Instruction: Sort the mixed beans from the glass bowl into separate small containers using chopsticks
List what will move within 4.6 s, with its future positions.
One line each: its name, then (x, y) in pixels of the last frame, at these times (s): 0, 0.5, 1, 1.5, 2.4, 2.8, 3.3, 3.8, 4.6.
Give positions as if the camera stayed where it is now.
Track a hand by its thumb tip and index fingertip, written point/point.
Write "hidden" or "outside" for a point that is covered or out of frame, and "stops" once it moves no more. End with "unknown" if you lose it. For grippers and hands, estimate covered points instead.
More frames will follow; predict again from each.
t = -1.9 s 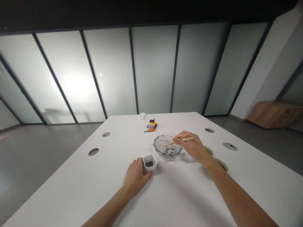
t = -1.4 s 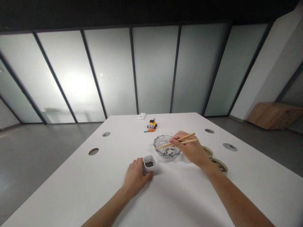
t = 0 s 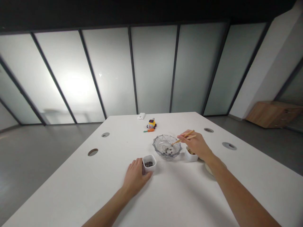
pair of wooden chopsticks: (183, 139) (180, 142) (179, 141) (178, 143) (181, 141) (182, 140) (182, 141) (180, 138) (174, 145)
right hand: (177, 135)/(179, 141) (175, 138)/(177, 142) (174, 138)/(176, 142) (174, 138)/(175, 143) (175, 139)/(176, 143) (176, 138)/(177, 142) (177, 138)/(177, 142) (174, 133)/(174, 138) (167, 143)/(168, 147)

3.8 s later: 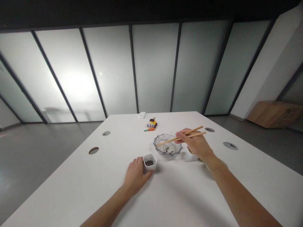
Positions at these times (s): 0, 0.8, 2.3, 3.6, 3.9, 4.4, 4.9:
pair of wooden chopsticks: (181, 137) (175, 145) (179, 138) (177, 144) stops
right hand: (175, 133)/(175, 137) (168, 142)/(169, 146) (173, 134)/(172, 139) (172, 141)/(171, 144) stops

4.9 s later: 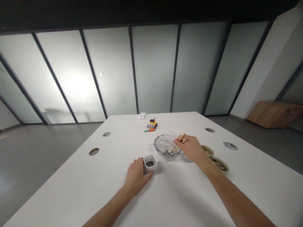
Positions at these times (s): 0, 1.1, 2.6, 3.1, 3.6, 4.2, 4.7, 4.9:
right hand: (174, 140)/(174, 145) (168, 140)/(167, 145) (168, 142)/(169, 146) (168, 142)/(170, 147) (168, 142)/(169, 148) (169, 141)/(171, 145) stops

